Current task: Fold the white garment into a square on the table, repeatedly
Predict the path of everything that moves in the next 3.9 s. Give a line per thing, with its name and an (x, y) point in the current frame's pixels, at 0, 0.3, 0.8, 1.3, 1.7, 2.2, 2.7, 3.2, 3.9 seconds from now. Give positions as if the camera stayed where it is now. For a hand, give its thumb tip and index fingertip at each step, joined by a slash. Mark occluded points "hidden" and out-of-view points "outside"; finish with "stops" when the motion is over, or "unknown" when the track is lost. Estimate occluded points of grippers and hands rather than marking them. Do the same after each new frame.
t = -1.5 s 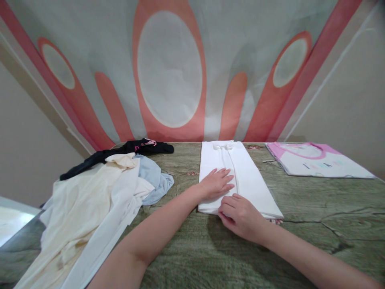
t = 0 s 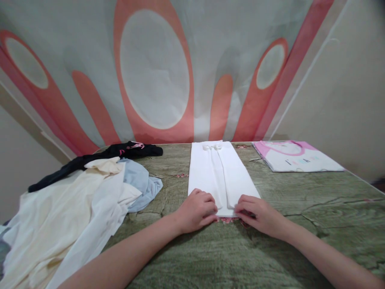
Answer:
left hand: (219, 220)/(217, 215) (216, 215)/(215, 215) (218, 220)/(214, 217) (217, 221)/(215, 217) (218, 221)/(216, 218) (216, 216)/(224, 212) (235, 232)/(243, 215) (247, 234)/(251, 212) (232, 205)/(233, 205)
right hand: (240, 214)/(237, 216) (241, 214)/(238, 216) (246, 214)/(243, 217) (252, 215)/(251, 218) (249, 212)/(250, 215) (247, 213)/(236, 211) (256, 200)/(249, 192) (264, 203)/(262, 205) (270, 214)/(261, 208)

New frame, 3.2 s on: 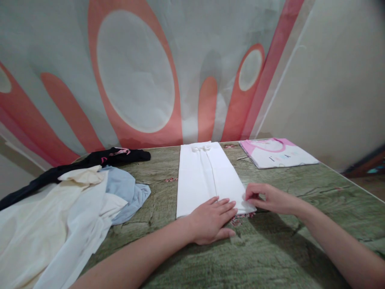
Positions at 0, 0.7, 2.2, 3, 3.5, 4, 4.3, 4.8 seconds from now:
left hand: (235, 234)/(238, 212) (220, 207)/(221, 206) (216, 207)/(218, 209) (210, 209)/(220, 211) (193, 180)/(198, 176) (180, 175)/(184, 170) (183, 178)/(184, 171) (195, 189)/(193, 174)
right hand: (249, 202)/(249, 204) (256, 211)/(248, 207) (254, 193)/(242, 193) (222, 189)/(219, 174) (213, 195)/(209, 180) (206, 189)/(203, 183) (204, 198)/(201, 187) (207, 196)/(203, 189)

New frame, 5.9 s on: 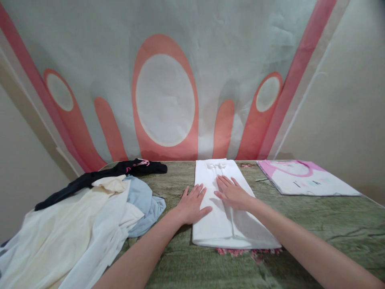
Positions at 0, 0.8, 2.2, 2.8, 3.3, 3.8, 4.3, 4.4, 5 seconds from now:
white garment: (226, 201) (231, 219) (230, 217) (229, 204) (225, 196) stops
left hand: (211, 209)/(207, 189) (213, 242)/(208, 212) (205, 266)/(226, 259) (207, 218)/(217, 220) (204, 198)/(207, 195) (200, 195)/(202, 189) (193, 190)/(194, 180) (194, 192)/(197, 180) (235, 253)/(235, 223)
right hand: (216, 195)/(216, 181) (231, 222)/(226, 201) (280, 247)/(263, 240) (271, 222)/(267, 224) (252, 202)/(249, 193) (255, 201)/(253, 193) (249, 192)/(247, 184) (250, 191)/(249, 183) (229, 170)/(227, 170)

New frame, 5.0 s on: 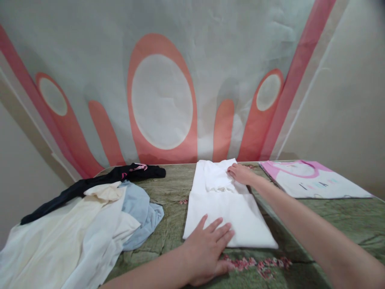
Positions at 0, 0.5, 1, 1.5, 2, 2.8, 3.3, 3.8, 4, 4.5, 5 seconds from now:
white garment: (225, 202) (219, 197) (226, 193) (227, 194) (226, 193) (227, 194) (226, 197) (222, 195) (219, 197) (233, 203) (238, 200)
left hand: (240, 271)/(238, 234) (194, 209)/(196, 210) (221, 241)/(220, 216) (215, 236)/(221, 227) (207, 242)/(217, 231) (223, 251)/(224, 225) (192, 208)/(193, 194) (197, 211)/(193, 197) (206, 221)/(198, 203) (253, 287)/(240, 239) (213, 203)/(218, 196)
right hand: (230, 173)/(228, 173) (246, 186)/(252, 187) (237, 204)/(237, 205) (239, 227)/(230, 219) (243, 217)/(232, 218) (233, 216)/(230, 208) (251, 196)/(251, 190) (246, 192)/(252, 186) (243, 184)/(245, 177) unknown

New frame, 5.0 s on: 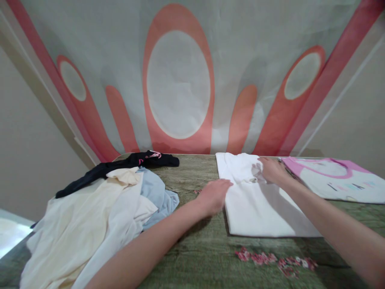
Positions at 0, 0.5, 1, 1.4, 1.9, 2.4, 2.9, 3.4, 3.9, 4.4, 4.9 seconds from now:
white garment: (256, 193) (250, 193) (251, 191) (254, 190) (256, 190) (254, 190) (244, 192) (242, 193) (241, 187) (242, 185) (250, 192)
left hand: (231, 194)/(236, 188) (224, 177)/(221, 173) (226, 184)/(221, 180) (235, 206)/(242, 198) (230, 198)/(237, 200) (225, 186)/(221, 175) (214, 178)/(210, 170) (229, 190)/(224, 179) (237, 196)/(227, 177) (218, 183)/(214, 168) (227, 195)/(221, 170)
right hand: (262, 168)/(257, 161) (272, 219)/(274, 201) (284, 205)/(274, 186) (275, 212)/(268, 200) (264, 236)/(256, 226) (283, 205)/(279, 192) (271, 217)/(268, 204) (271, 206)/(265, 193) (267, 197)/(263, 184) (264, 186)/(257, 177) (302, 211)/(293, 208)

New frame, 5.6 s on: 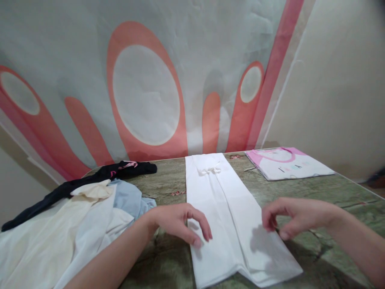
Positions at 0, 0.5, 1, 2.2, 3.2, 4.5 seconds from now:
white garment: (226, 215) (225, 214) (220, 200) (217, 203) (217, 194) (218, 195)
left hand: (201, 244)/(208, 240) (214, 203)/(212, 187) (210, 191)/(209, 177) (210, 238)/(210, 214) (200, 238)/(197, 240) (205, 248)/(204, 243)
right hand: (282, 237)/(269, 232) (221, 191)/(217, 181) (218, 180)/(215, 173) (233, 217)/(227, 201) (238, 236)/(233, 236) (255, 231)/(249, 233)

